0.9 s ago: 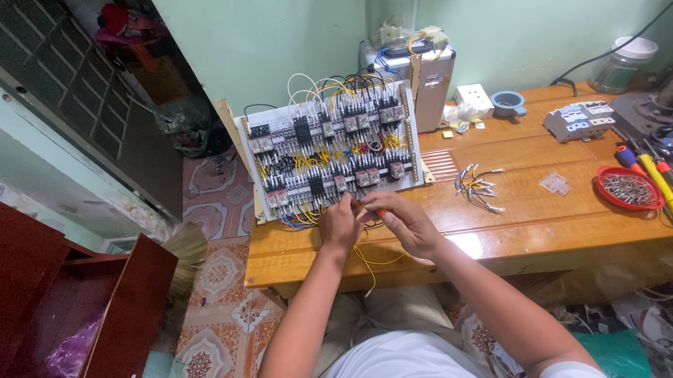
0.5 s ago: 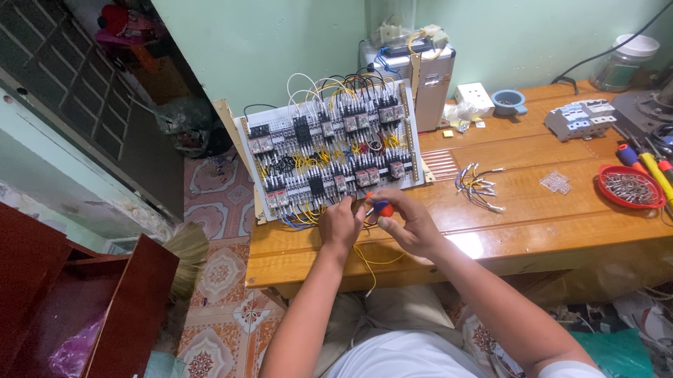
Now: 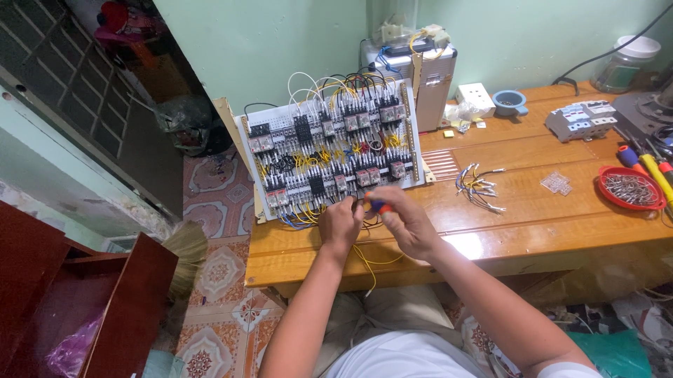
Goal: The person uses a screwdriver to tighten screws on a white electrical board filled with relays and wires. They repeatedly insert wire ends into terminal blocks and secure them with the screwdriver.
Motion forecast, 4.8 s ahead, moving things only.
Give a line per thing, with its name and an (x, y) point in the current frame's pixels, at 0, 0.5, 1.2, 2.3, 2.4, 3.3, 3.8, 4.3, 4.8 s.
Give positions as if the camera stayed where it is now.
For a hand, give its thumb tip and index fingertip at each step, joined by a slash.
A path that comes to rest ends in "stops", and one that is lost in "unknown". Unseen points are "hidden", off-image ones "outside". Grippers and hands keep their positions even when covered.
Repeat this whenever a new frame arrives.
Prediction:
orange and blue screwdriver: (380, 206) (369, 215) (371, 214) (369, 205) (369, 205) (354, 202) (361, 186) (357, 203) (369, 201)
right hand: (380, 215)/(372, 195) (367, 224)/(365, 206) (372, 235)/(366, 216) (357, 206)/(361, 200) (356, 204)/(359, 196) (356, 199)/(354, 192) (358, 201)/(354, 193) (358, 208)/(343, 204) (368, 207)/(355, 194)

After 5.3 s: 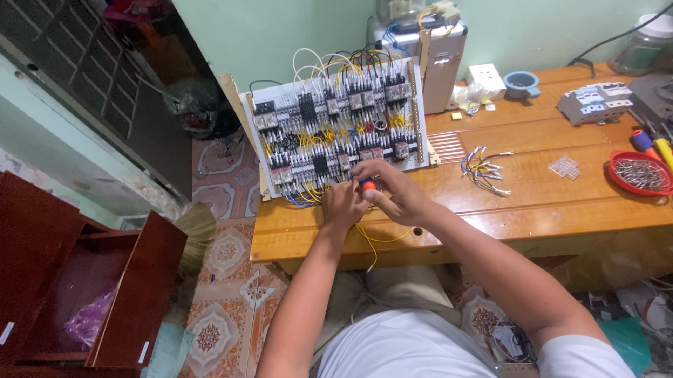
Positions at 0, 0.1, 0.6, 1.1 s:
right hand: (365, 192)/(357, 180) (359, 200)/(361, 178) (357, 204)/(355, 181) (366, 193)/(356, 182)

